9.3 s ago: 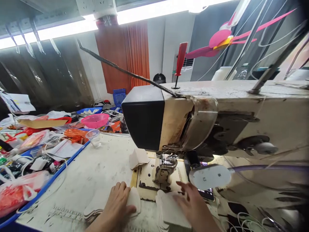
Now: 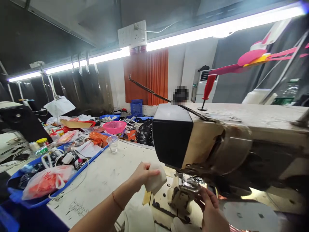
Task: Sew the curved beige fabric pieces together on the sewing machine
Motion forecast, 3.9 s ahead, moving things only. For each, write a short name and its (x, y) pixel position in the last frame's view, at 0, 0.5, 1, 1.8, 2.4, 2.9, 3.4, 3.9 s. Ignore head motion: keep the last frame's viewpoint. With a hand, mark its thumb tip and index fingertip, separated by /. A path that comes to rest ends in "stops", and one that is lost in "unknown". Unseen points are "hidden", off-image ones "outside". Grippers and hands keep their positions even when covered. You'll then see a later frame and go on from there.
curved beige fabric piece: (156, 177) (152, 171) (155, 180) hidden hidden (154, 175) stops
curved beige fabric piece: hidden hidden (142, 220) (142, 220) (142, 220) (147, 224) (149, 222) (155, 220)
left hand: (160, 170)/(159, 173) (154, 169)/(158, 159) (151, 179)/(157, 167) unknown
right hand: (201, 188)/(202, 190) (182, 205)/(175, 204) (159, 186)/(160, 188) (159, 208)/(157, 197) unknown

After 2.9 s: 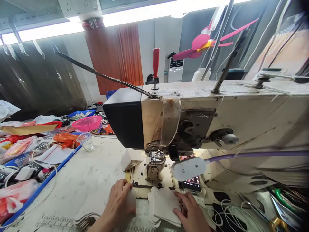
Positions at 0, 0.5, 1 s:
left hand: (132, 212)/(132, 188) (132, 203)/(134, 188) (130, 182)/(135, 178)

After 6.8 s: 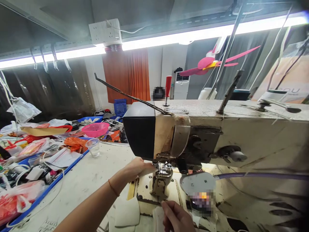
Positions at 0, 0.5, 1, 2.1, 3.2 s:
curved beige fabric piece: (148, 169) (132, 178) (135, 168) stops
curved beige fabric piece: (127, 211) (127, 211) (127, 211) (131, 213) (172, 223)
left hand: (155, 164)/(151, 166) (126, 174)/(130, 170) (132, 162)/(133, 155) (132, 201)/(133, 204) outside
right hand: (163, 199)/(161, 211) (138, 177)/(134, 180) (137, 180)/(136, 182) (180, 230)/(177, 206) outside/(178, 218)

